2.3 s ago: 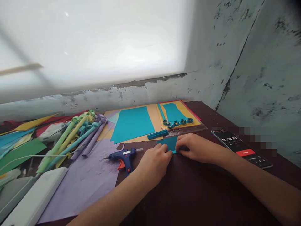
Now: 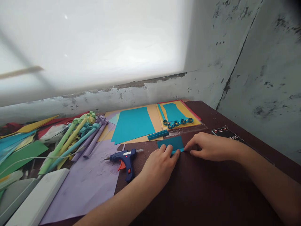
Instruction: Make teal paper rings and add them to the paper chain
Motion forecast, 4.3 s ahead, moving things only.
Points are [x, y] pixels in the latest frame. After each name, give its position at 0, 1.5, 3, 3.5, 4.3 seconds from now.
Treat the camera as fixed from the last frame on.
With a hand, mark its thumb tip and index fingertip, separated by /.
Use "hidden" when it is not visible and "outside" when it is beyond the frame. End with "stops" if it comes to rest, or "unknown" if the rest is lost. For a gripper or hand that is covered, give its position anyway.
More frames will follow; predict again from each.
left hand: [171, 162]/[178, 151] [167, 165]/[169, 163] [163, 154]/[158, 161] [162, 155]/[158, 162] [164, 162]/[169, 163]
right hand: [192, 154]/[185, 154] [187, 155]/[180, 160] [179, 151]/[180, 154] [179, 151]/[176, 154] [180, 152]/[176, 157]

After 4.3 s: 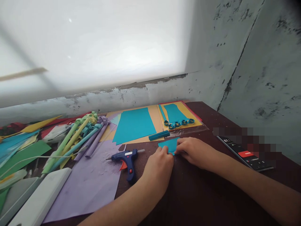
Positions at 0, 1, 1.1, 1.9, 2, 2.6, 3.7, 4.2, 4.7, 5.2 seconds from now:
left hand: [165, 162]/[170, 163] [163, 150]/[163, 155] [163, 149]/[164, 153] [169, 152]/[171, 155] [169, 152]/[172, 154] [169, 150]/[172, 154] [169, 154]/[171, 158] [169, 155]/[168, 161] [167, 156]/[168, 159] [163, 152]/[164, 157]
right hand: [181, 152]/[177, 157] [184, 146]/[183, 150] [183, 146]/[183, 150] [177, 152]/[176, 155] [177, 152]/[176, 156] [177, 150]/[176, 153] [178, 153]/[177, 155] [178, 154]/[177, 156] [178, 152]/[175, 155] [187, 126]/[192, 130]

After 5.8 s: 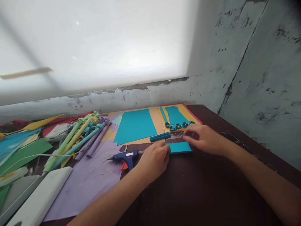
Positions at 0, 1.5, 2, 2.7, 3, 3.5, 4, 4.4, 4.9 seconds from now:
small teal paper rectangle: [178, 148] [176, 150] [178, 151] [175, 158] [177, 159] [179, 161] [180, 159] [182, 156] [184, 154]
left hand: [166, 152]/[168, 157] [170, 150]/[170, 154] [174, 144]/[174, 150] [177, 149]/[177, 155] [178, 150]/[176, 157] [180, 153]/[175, 160] [179, 154]/[175, 161] [178, 153]/[176, 159] [179, 155]/[176, 162]
right hand: [184, 138]/[185, 140] [183, 148]/[180, 151] [180, 136]/[182, 141] [178, 144]/[182, 151] [177, 144]/[185, 151] [176, 148]/[180, 152] [178, 152]/[181, 154] [178, 146]/[183, 150] [180, 146]/[182, 150]

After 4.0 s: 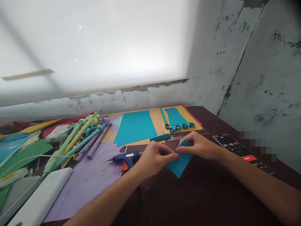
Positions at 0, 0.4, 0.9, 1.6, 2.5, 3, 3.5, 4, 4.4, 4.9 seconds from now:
small teal paper rectangle: [180, 159] [182, 157] [184, 155] [180, 141] [179, 143] [182, 143] [178, 150] [176, 159] [177, 155] [181, 145]
left hand: [179, 155]/[175, 161] [178, 154]/[176, 160] [178, 155]/[176, 163] [172, 151]/[176, 154] [176, 145]/[176, 152] [177, 145]/[176, 152] [177, 147]/[177, 153] [178, 147]/[179, 151] [177, 146]/[178, 152] [175, 145]/[176, 151]
right hand: [177, 152]/[181, 155] [178, 146]/[182, 151] [180, 147]/[182, 150] [171, 154]/[166, 151] outside unknown

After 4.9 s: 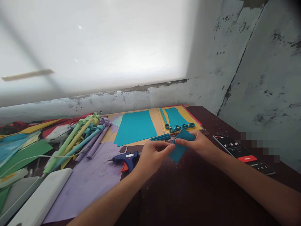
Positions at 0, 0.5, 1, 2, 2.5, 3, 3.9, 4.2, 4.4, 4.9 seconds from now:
small teal paper rectangle: [181, 145] [184, 137] [185, 138] [180, 157] [178, 151] [171, 148] [175, 156] [175, 160] stops
left hand: [175, 145]/[176, 151] [175, 143]/[176, 151] [175, 143]/[177, 148] [178, 151]/[171, 164] [177, 146]/[177, 154] [165, 138]/[172, 140] [162, 152]/[170, 149] [161, 156]/[169, 154] [160, 159]/[170, 157] [167, 161]/[171, 164]
right hand: [176, 139]/[177, 142] [180, 131]/[177, 127] [179, 136]/[176, 131] [175, 141]/[171, 144] [174, 144]/[169, 139] [180, 140]/[177, 137] [183, 148]/[179, 149] [184, 151]/[179, 151] [185, 153]/[179, 153] [181, 160]/[177, 157]

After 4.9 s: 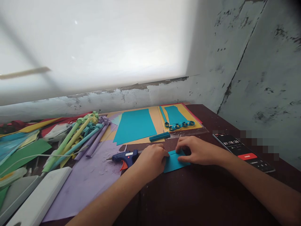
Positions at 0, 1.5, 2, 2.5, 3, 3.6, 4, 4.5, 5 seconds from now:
small teal paper rectangle: [175, 160] [174, 156] [169, 157] [169, 157] [169, 157] [169, 157] [170, 157] stops
left hand: [166, 160]/[171, 163] [168, 156]/[168, 159] [176, 169]/[172, 167] [192, 182]/[173, 160] [190, 182]/[173, 161] [190, 179]/[175, 161] [190, 179]/[175, 163] [192, 182]/[177, 158] [193, 179]/[183, 158]
right hand: [180, 159]/[177, 156] [181, 154]/[178, 155] [180, 155]/[173, 159] [175, 158]/[172, 159] [175, 157]/[172, 159] [178, 156]/[173, 158] [179, 154]/[173, 154] [183, 154]/[174, 151] [191, 152]/[175, 152]

